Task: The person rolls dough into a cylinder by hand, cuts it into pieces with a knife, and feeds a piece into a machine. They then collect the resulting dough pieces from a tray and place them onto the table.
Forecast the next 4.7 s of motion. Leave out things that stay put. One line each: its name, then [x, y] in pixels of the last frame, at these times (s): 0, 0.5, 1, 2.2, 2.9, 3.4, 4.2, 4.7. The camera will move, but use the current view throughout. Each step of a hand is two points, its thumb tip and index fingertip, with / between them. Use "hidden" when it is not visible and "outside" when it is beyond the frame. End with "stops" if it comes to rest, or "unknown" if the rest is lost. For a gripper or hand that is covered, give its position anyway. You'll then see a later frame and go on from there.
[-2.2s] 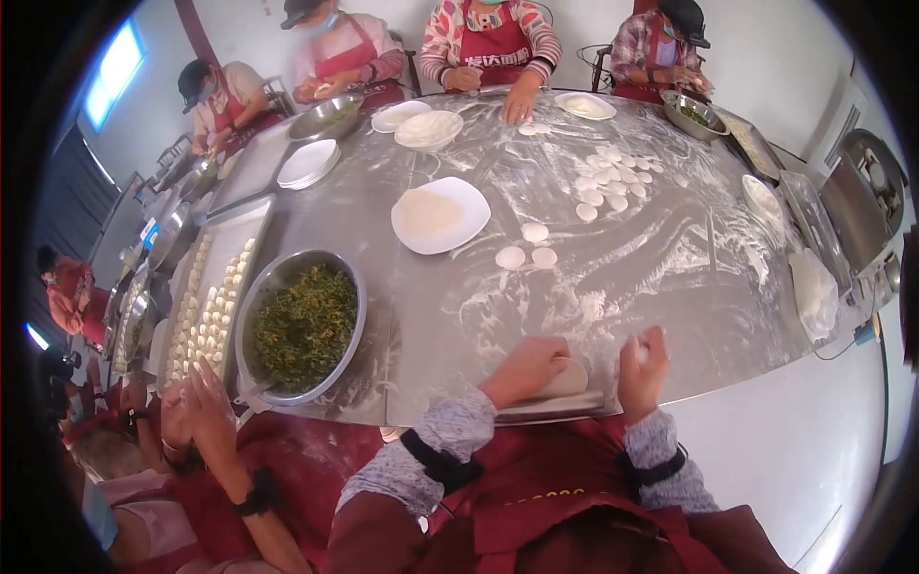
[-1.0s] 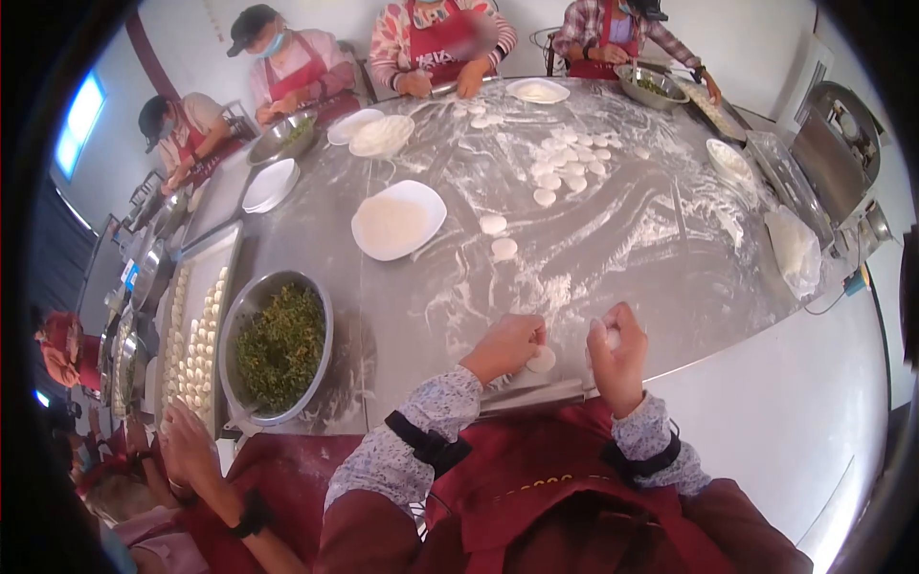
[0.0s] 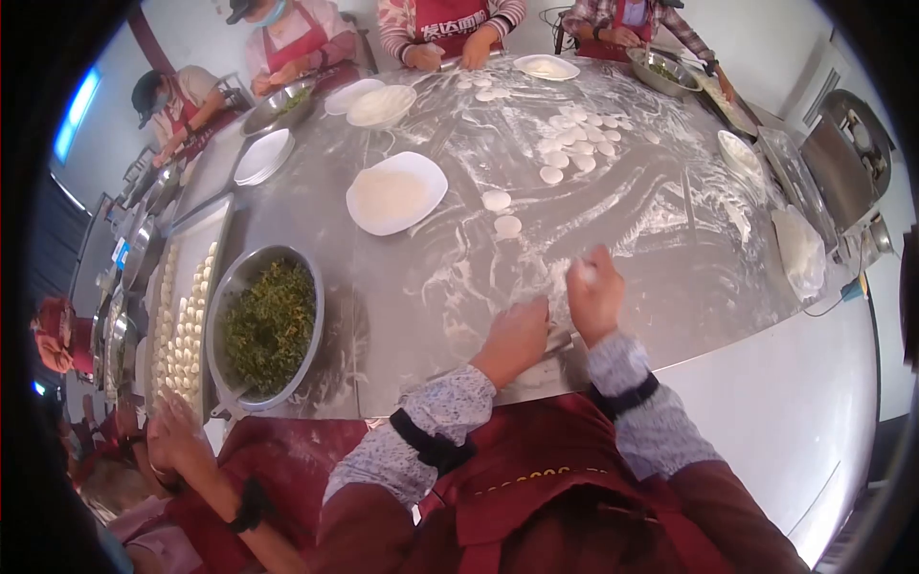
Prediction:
metal rolling pin: [546, 350] [550, 340] [550, 345] [536, 377] [538, 370] [536, 376] [514, 374] [514, 374]
small dough disc: [549, 329] [555, 326] [556, 331] [559, 345] [554, 340] [548, 342] hidden hidden
small dough disc: [495, 199] [495, 199] [495, 199] [495, 199] [495, 199] [495, 199] [502, 197] [502, 123]
small dough disc: [507, 225] [507, 225] [507, 225] [507, 225] [507, 225] [507, 225] [516, 214] [543, 122]
left hand: [547, 322]/[540, 320] [549, 310]/[545, 307] [549, 315]/[548, 311] [549, 327]/[549, 324] [546, 325]/[546, 320] [540, 340]/[540, 326] [514, 224]/[496, 191] [563, 191]/[572, 176]
right hand: [578, 261]/[586, 262] [570, 252]/[577, 254] [574, 254]/[581, 259] [586, 276]/[594, 278] [594, 283]/[601, 287] [598, 299]/[606, 301] [682, 320]/[686, 310] [683, 313]/[686, 306]

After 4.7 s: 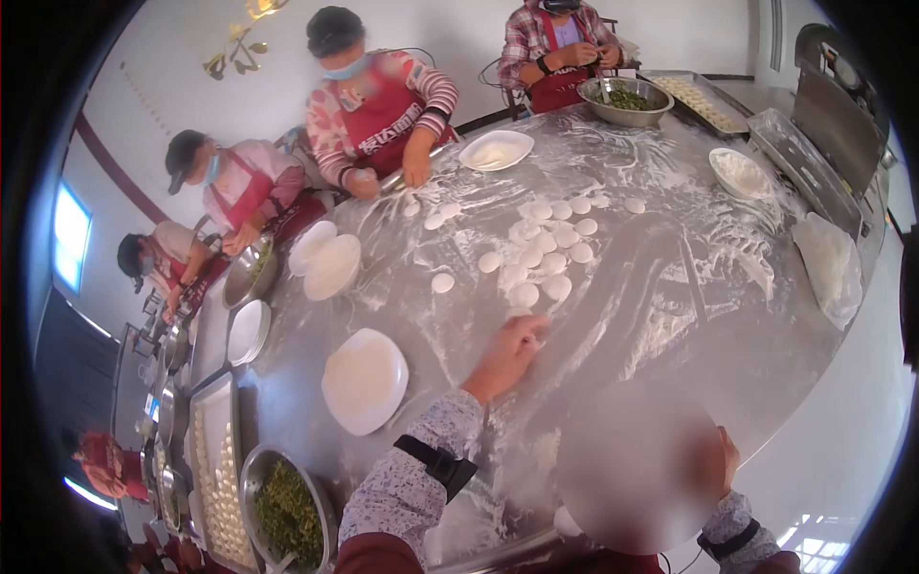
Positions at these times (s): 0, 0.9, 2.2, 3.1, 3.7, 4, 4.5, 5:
left hand: [534, 344]/[542, 319] [627, 360]/[642, 333] [598, 358]/[625, 328] [602, 350]/[629, 324] [596, 343]/[623, 317] [617, 367]/[630, 332] [596, 349]/[619, 318] [591, 347]/[618, 318]
right hand: [697, 446]/[700, 439] [689, 458]/[703, 445] [722, 540]/[736, 534] outside outside outside outside outside

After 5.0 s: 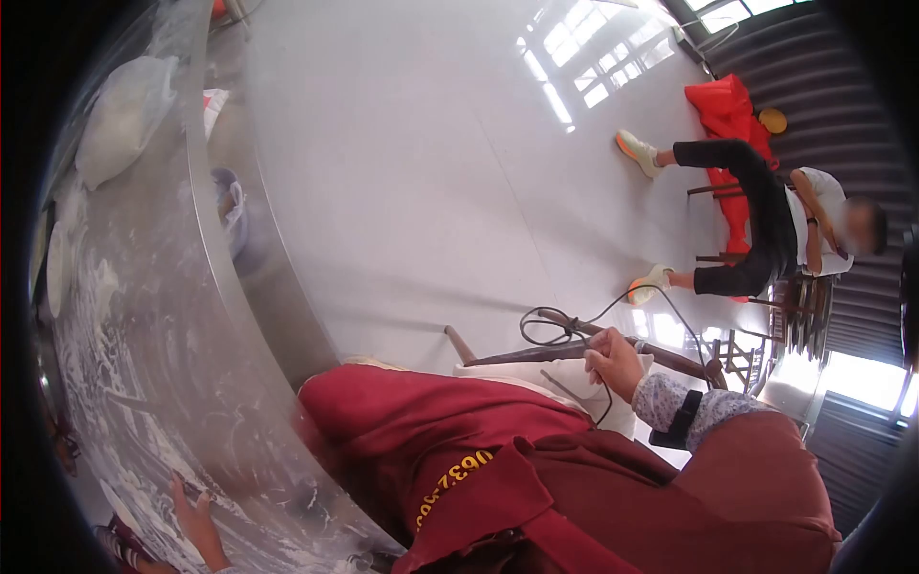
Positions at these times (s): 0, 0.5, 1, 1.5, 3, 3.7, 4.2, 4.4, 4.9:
black cable: [574, 327] [588, 353] [590, 340] hidden hidden hidden hidden hidden hidden
left hand: [203, 504]/[173, 474] [200, 503]/[173, 475] [207, 505]/[177, 476] [201, 496]/[171, 482] [168, 359]/[161, 354] [120, 181]/[118, 188] unknown
right hand: [588, 353]/[594, 345] [610, 441]/[610, 449] [621, 413]/[618, 412] [512, 287]/[511, 286] [557, 64]/[552, 64] outside outside unknown

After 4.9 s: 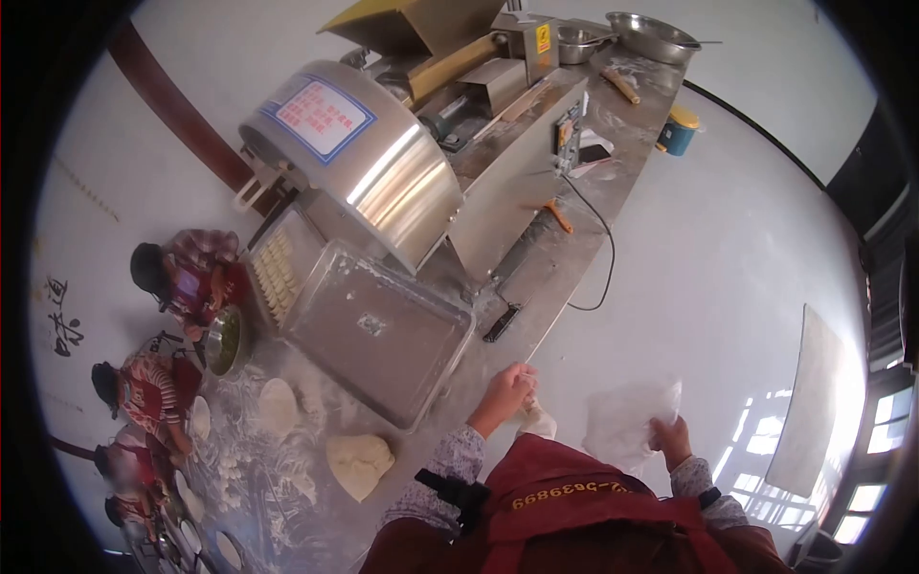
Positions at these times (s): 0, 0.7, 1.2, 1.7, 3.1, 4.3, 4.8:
clear plastic bag: [632, 419] [622, 315] [552, 266] [539, 222] hidden hidden hidden
black-handled cleaver: [520, 287] [527, 280] [472, 315] [458, 376] [331, 477] [353, 465] [371, 484]
large dough piece: [359, 465] [359, 465] [359, 465] [359, 465] [359, 465] [341, 469] [330, 482]
left hand: [533, 381]/[538, 377] [515, 317]/[511, 306] [472, 376]/[468, 347] [479, 438]/[458, 411] [353, 510]/[349, 509] [356, 484]/[354, 482] [374, 499]/[372, 496]
right hand: [653, 421]/[652, 421] [640, 302]/[640, 305] [559, 253]/[559, 256] [542, 230]/[544, 224] [300, 442]/[285, 429] [326, 447]/[314, 442] [331, 476]/[314, 468]

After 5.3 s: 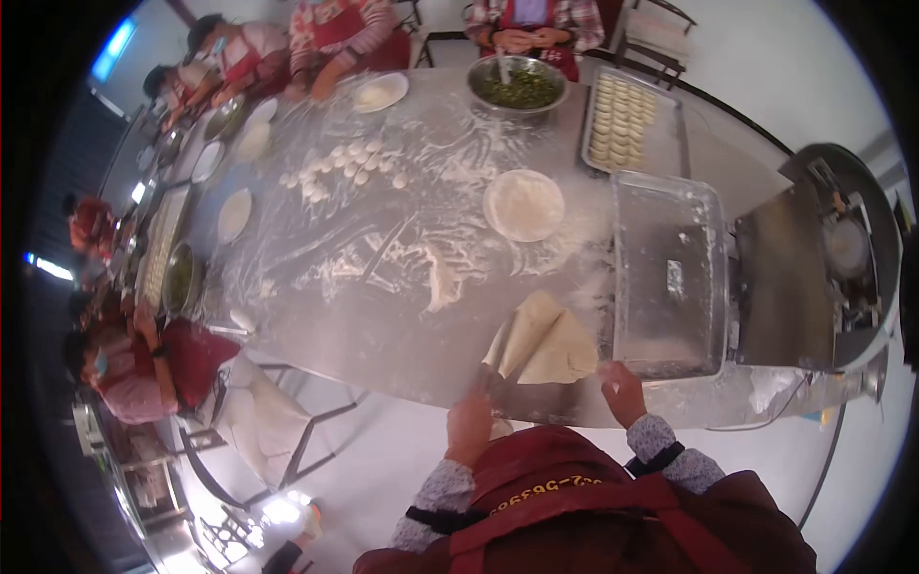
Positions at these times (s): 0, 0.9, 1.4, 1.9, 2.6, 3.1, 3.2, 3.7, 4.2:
black-handled cleaver: [497, 352] [721, 405] hidden hidden hidden hidden hidden hidden hidden
large dough piece: [520, 331] [538, 333] [533, 325] [442, 362] [346, 323] [340, 308] [335, 307] [302, 322] [331, 284]
left hand: [486, 399]/[480, 389] [558, 377]/[556, 358] [536, 345]/[510, 314] [449, 363]/[439, 341] [375, 331]/[355, 297] [366, 318]/[353, 285] [362, 321]/[353, 287] [334, 343]/[331, 310] [339, 283]/[335, 271]
right hand: [608, 380]/[611, 360] [712, 408]/[704, 403] [707, 400]/[699, 396] [593, 391]/[591, 384] [500, 368]/[498, 361] [444, 288]/[450, 295] [449, 220]/[447, 222] [377, 233]/[381, 228] [357, 285]/[361, 275]

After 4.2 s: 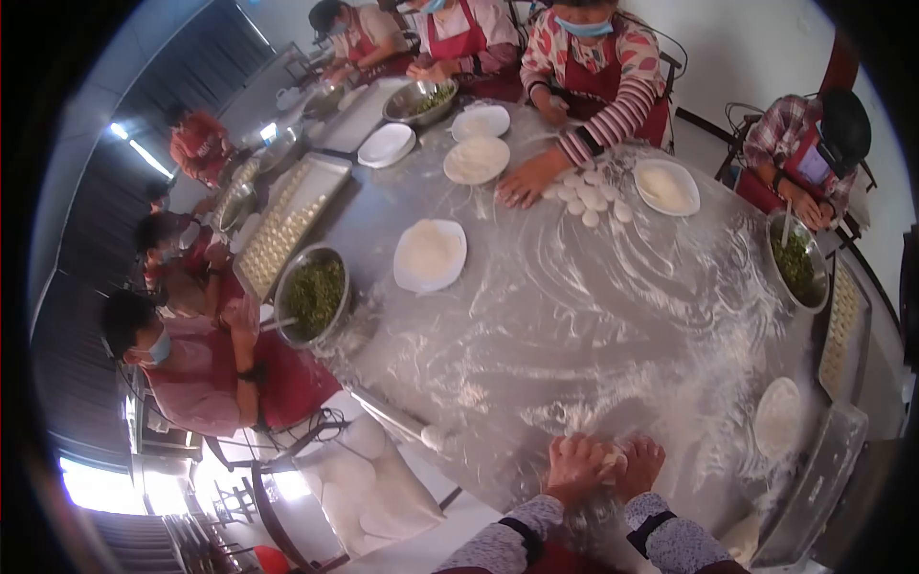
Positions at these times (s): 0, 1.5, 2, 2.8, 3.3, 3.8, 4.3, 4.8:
large dough piece: [606, 462] [602, 508] [602, 508] [623, 521] outside outside hidden hidden
left hand: [610, 459]/[607, 441] [596, 511]/[584, 500] [604, 526]/[599, 506] [629, 531]/[636, 505] outside outside unknown
right hand: [620, 458]/[624, 444] [617, 500]/[626, 480] [629, 498]/[634, 478] [670, 546]/[668, 535] outside outside unknown

